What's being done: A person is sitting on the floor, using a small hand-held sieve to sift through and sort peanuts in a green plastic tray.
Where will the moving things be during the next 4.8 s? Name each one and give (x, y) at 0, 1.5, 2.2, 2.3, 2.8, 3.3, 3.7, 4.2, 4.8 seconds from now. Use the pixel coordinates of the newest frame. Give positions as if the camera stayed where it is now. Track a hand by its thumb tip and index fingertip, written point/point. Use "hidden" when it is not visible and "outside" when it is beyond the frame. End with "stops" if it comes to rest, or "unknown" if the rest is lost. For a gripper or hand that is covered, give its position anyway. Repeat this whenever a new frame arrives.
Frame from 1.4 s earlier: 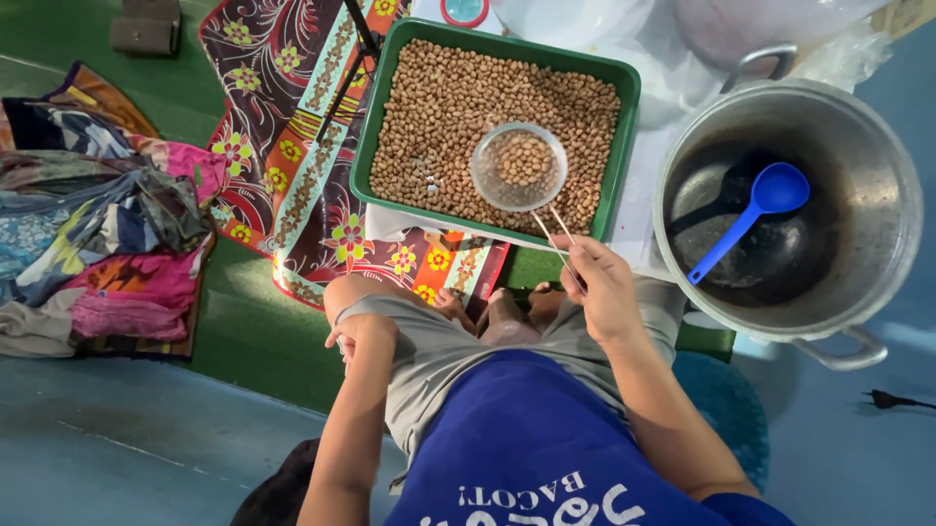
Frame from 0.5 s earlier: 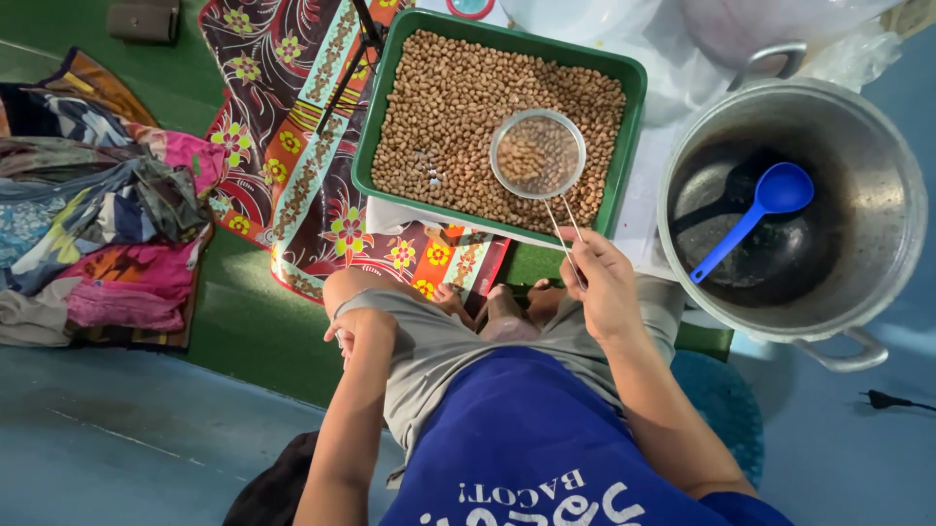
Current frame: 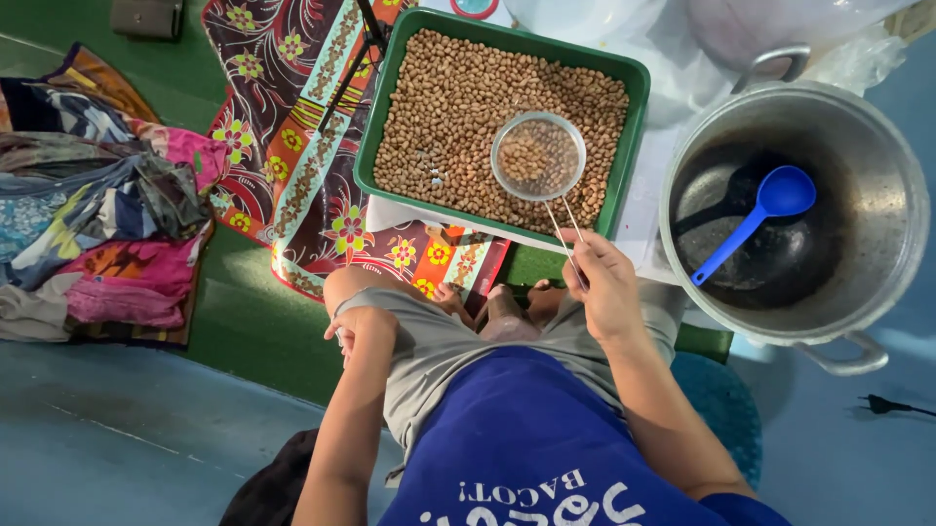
small metal mesh sieve: (538, 159) (540, 145) (548, 137) (547, 140) (528, 149) (522, 156) (525, 160) (525, 162) (544, 152)
right hand: (580, 245)/(560, 233) (592, 230)/(569, 219) (591, 234)/(571, 220) (592, 233)/(572, 219) (589, 235)/(566, 224) stops

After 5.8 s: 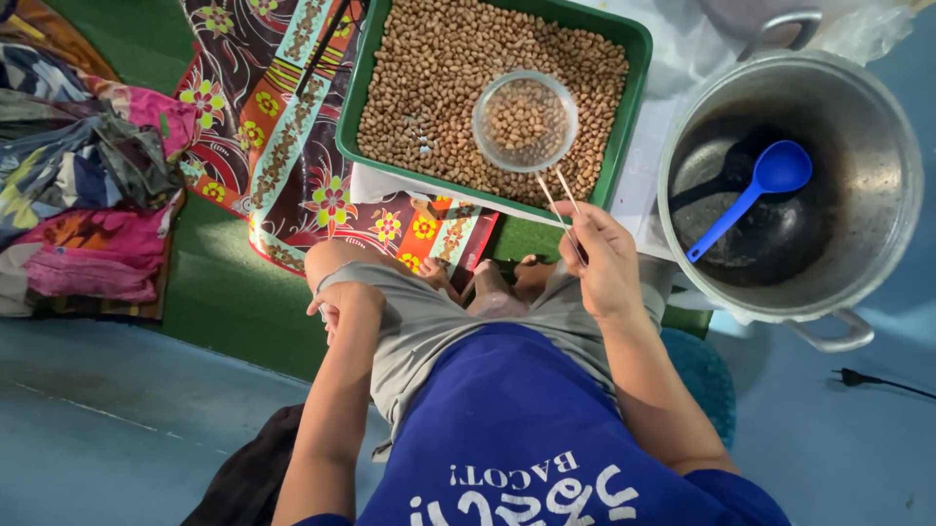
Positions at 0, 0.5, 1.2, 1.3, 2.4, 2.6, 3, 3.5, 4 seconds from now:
small metal mesh sieve: (525, 124) (511, 129) (510, 132) (530, 123) (448, 91) (434, 90) (515, 76) (516, 118) (537, 146)
left hand: (348, 320)/(331, 326) (347, 321)/(330, 325) (346, 322)/(328, 327) (348, 322)/(329, 326) (338, 321)/(329, 320) (334, 323)/(326, 321) (330, 325)/(320, 319) (376, 334)/(344, 333) (359, 327)/(355, 342)
right hand: (580, 214)/(558, 202) (580, 216)/(558, 204) (580, 219)/(559, 206) (580, 217)/(559, 206) (515, 186)/(497, 164) (501, 183)/(488, 155) (548, 179)/(543, 159) (560, 206)/(541, 199) (590, 230)/(567, 219)

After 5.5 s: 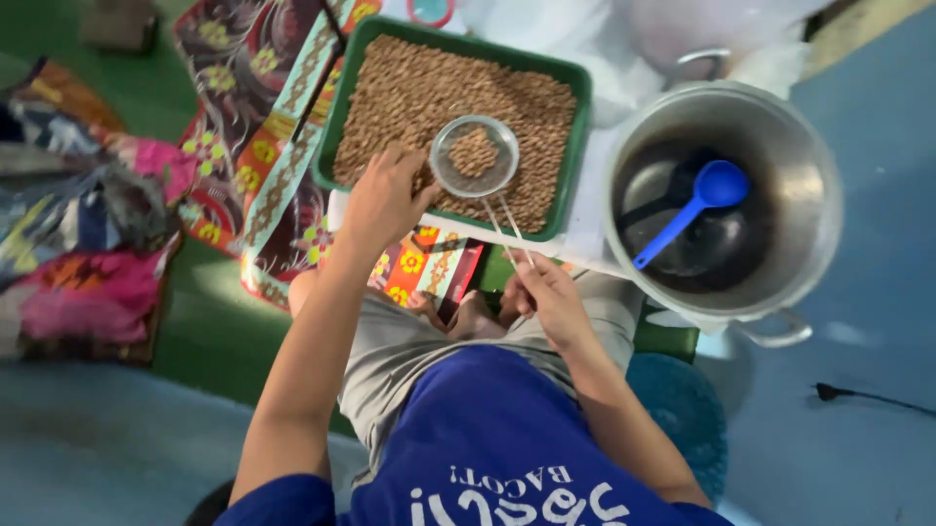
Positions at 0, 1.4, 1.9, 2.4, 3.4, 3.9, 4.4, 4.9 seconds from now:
small metal mesh sieve: (474, 159) (571, 150) (490, 165) (488, 162) (517, 209) (497, 180) (477, 150) (455, 118)
left hand: (438, 194)/(424, 161) (450, 205)/(414, 143) (438, 181)/(439, 141) (447, 179)/(462, 156) (361, 298)/(336, 269) (363, 297)/(341, 269) (392, 303)/(379, 292) (474, 332)/(475, 335)
right hand: (524, 265)/(508, 257) (567, 261)/(581, 217) (511, 252)/(502, 224) (520, 246)/(510, 221) (538, 228)/(521, 211) (545, 188)/(544, 198) (536, 193)/(536, 187) (476, 181)/(477, 152)

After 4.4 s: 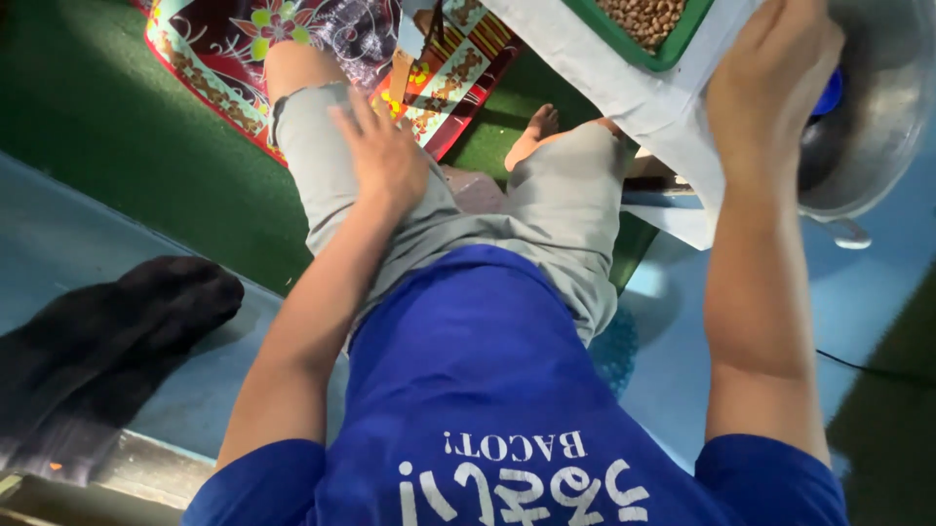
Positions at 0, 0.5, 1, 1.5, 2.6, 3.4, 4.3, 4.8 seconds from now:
left hand: (414, 152)/(395, 133) (483, 213)/(484, 217) (495, 256)/(504, 235) (465, 213)/(463, 211) (494, 16)/outside outside (419, 118)/(412, 84) (427, 156)/(420, 142)
right hand: (765, 9)/(764, 0) outside (682, 46)/(686, 21) outside (672, 67)/(691, 22) outside outside (658, 16)/outside

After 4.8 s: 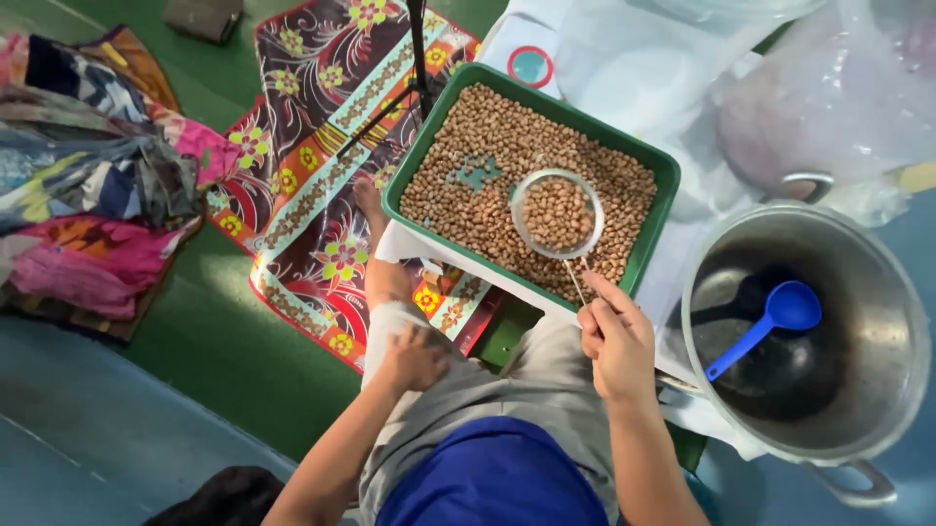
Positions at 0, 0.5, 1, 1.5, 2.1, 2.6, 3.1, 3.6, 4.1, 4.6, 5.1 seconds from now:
small metal mesh sieve: (557, 216) (581, 218) (571, 217) (582, 210) (585, 208) (582, 216) (558, 214) (570, 202) (567, 206) (548, 202) (555, 207)
left hand: (447, 368)/(444, 354) (492, 379)/(483, 384) (505, 392)/(496, 389) (493, 395)/(500, 384) (484, 394)/(496, 372) (490, 387)/(507, 374) (496, 373)/(507, 368) (500, 370)/(501, 373) (478, 376)/(480, 366) (477, 381)/(490, 370) (485, 383)/(497, 375)
right hand: (596, 304)/(589, 274) (607, 305)/(603, 276) (603, 301)/(596, 272) (604, 300)/(597, 272) (605, 297)/(600, 269) (611, 302)/(608, 274) (596, 298)/(588, 269) (601, 293)/(589, 265) (602, 294)/(596, 271) (586, 289)/(571, 269) (590, 293)/(575, 271)

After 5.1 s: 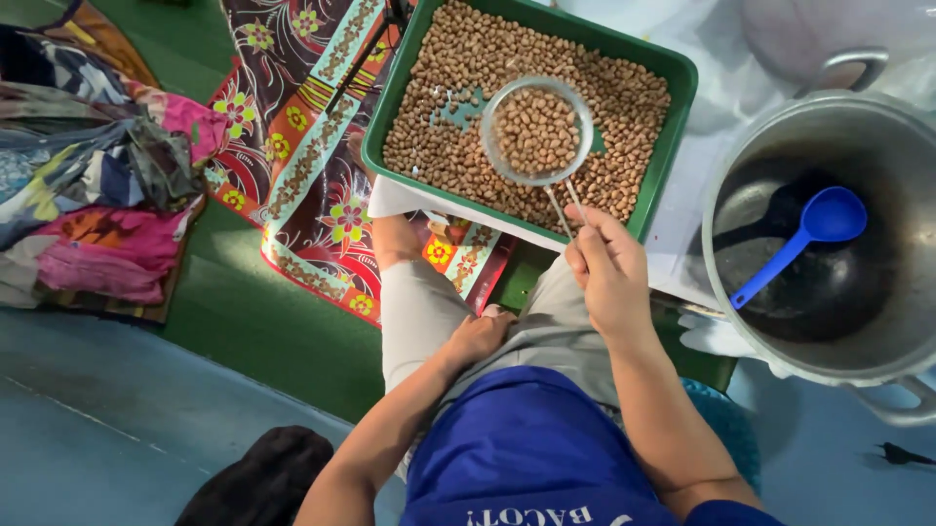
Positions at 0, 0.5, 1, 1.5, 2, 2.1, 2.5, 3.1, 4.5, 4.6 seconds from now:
small metal mesh sieve: (537, 133) (534, 140) (668, 151) (837, 218) (848, 213) (843, 209) (826, 184) (609, 174) (513, 147) (511, 151)
left hand: (502, 329)/(515, 319) (506, 314)/(501, 308) (489, 310)/(482, 293) (486, 313)/(480, 299) (486, 310)/(480, 297) (487, 310)/(480, 297) (470, 280)/(463, 257) (459, 184)/(458, 136) (429, 322)/(408, 303) (436, 311)/(415, 292)
right hand: (587, 226)/(568, 203) (593, 229)/(575, 210) (741, 287)/(720, 253) (871, 324)/(851, 305) (880, 321)/(880, 293) (879, 323)/(877, 290) (844, 340)/(864, 289) (626, 286)/(629, 237) (575, 243)/(554, 221) (570, 250)/(550, 227)

